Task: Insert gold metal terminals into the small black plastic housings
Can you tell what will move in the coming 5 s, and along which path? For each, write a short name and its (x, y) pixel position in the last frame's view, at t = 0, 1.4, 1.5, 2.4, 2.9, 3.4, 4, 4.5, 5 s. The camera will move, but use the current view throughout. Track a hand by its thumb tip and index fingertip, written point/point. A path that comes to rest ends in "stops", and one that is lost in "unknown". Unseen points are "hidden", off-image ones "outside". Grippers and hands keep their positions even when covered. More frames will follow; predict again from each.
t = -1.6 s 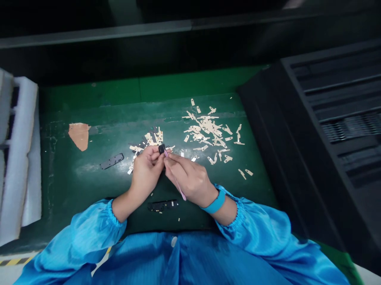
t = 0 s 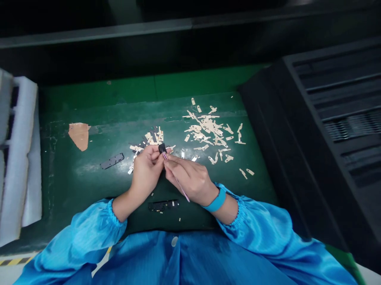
pink tweezers: (176, 177) (182, 175) (191, 174) (177, 168) (177, 169) (171, 175) (176, 168) (206, 159) (188, 173)
black plastic housing: (163, 154) (164, 153) (164, 153) (172, 156) (171, 157) (168, 156) (163, 153) (165, 158) (163, 159)
right hand: (168, 166)/(163, 164) (172, 164)/(168, 163) (183, 161)/(179, 161) (170, 160)/(174, 166) (170, 163)/(174, 167) (171, 166)/(173, 173) (169, 168)/(172, 161) (202, 155)/(187, 149) (176, 168)/(166, 161)

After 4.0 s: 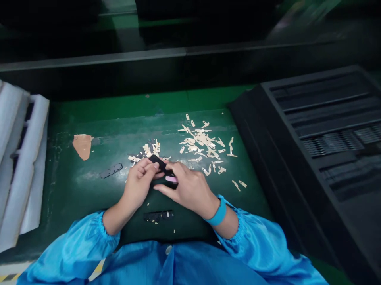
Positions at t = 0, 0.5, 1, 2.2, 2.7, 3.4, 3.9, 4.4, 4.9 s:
pink tweezers: (171, 179) (197, 171) (181, 184) (182, 178) stops
left hand: (164, 164)/(163, 166) (165, 165)/(164, 159) (163, 165)/(161, 164) (162, 164)/(162, 162) stops
right hand: (164, 178)/(168, 172) (194, 168)/(181, 161) (171, 179)/(162, 172) (173, 174)/(165, 170) stops

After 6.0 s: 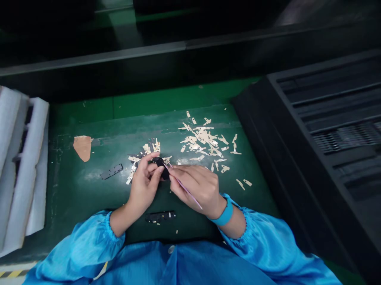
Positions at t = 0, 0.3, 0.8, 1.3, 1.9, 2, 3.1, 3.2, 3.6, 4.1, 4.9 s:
pink tweezers: (183, 187) (204, 212) (172, 135) (173, 132) stops
black plastic housing: (162, 168) (161, 162) (144, 162) (156, 169) (161, 167) (161, 167) (161, 164) (162, 166) (163, 164) stops
left hand: (163, 167)/(159, 155) (155, 166)/(155, 161) (152, 163)/(157, 154) (165, 171)/(166, 168) (163, 170)/(164, 170) (163, 170)/(165, 170) (163, 171)/(166, 162) (163, 172)/(167, 162) (166, 171)/(169, 162) stops
right hand: (174, 176)/(168, 173) (187, 193)/(180, 195) (173, 137)/(168, 136) (159, 166)/(154, 162) (163, 166)/(154, 160) (163, 166)/(155, 161) (167, 165)/(164, 168) (169, 166)/(166, 170) (169, 167)/(169, 169) (166, 164)/(165, 161) (164, 168)/(165, 163)

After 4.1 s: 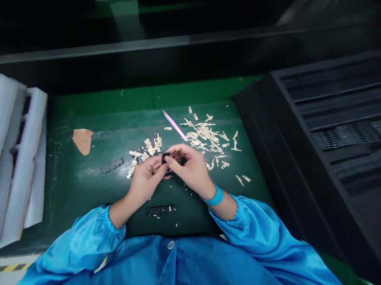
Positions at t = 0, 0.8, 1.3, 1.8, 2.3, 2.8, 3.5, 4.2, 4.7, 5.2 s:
black plastic housing: (166, 162) (167, 160) (165, 160) (164, 160) (163, 162) (158, 194) (161, 210) stops
black plastic housing: (113, 165) (113, 165) (113, 165) (113, 165) (113, 165) (113, 165) (123, 175) (120, 161) (116, 163) (112, 166)
left hand: (171, 165)/(171, 159) (168, 166)/(171, 160) (163, 159)/(163, 156) (157, 156)/(160, 160) (155, 157)/(157, 161) (148, 193)/(148, 178) (130, 173)/(127, 171) (114, 160)/(119, 151) (127, 152)/(128, 153) (164, 161)/(164, 162)
right hand: (167, 159)/(166, 155) (166, 162)/(167, 157) (167, 163)/(162, 156) (167, 163)/(160, 156) (166, 164)/(158, 157) (170, 206)/(167, 204) (155, 199)/(158, 193) (154, 181)/(155, 182) (145, 158)/(140, 156) (167, 159)/(160, 151)

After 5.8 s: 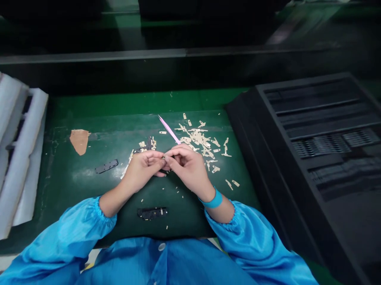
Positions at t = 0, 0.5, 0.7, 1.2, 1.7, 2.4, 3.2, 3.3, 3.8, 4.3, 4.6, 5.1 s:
left hand: (171, 161)/(167, 160) (166, 158)/(165, 160) (164, 159)/(166, 160) (164, 162)/(166, 164) (166, 159)/(165, 162) (170, 162)/(161, 158) (164, 161)/(165, 160) stops
right hand: (167, 157)/(165, 158) (171, 155)/(166, 153) (168, 158)/(162, 157) (171, 158)/(165, 161) (183, 149)/(178, 153) (169, 159)/(167, 162) (171, 160)/(168, 159) (171, 159)/(168, 159) (176, 160)/(171, 165) (176, 158)/(170, 158) (173, 162)/(167, 164) (177, 158)/(173, 163)

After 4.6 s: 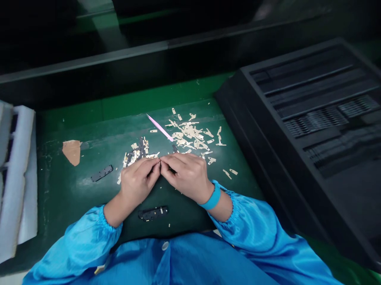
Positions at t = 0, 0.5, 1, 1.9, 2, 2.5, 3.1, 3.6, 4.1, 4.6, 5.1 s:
black plastic housing: (102, 173) (102, 173) (102, 173) (102, 173) (102, 173) (93, 177) (155, 163) stops
left hand: (157, 165)/(160, 163) (156, 163)/(159, 161) (150, 159)/(155, 156) (159, 178)/(167, 169) (154, 178)/(163, 164) (96, 179)/(94, 179) (160, 168)/(160, 160) (162, 170)/(163, 160) (162, 170)/(161, 160) stops
right hand: (165, 161)/(160, 163) (169, 156)/(166, 161) (184, 143)/(181, 149) (159, 162)/(166, 170) (159, 163)/(166, 170) (158, 160)/(162, 165) (160, 162)/(163, 165) stops

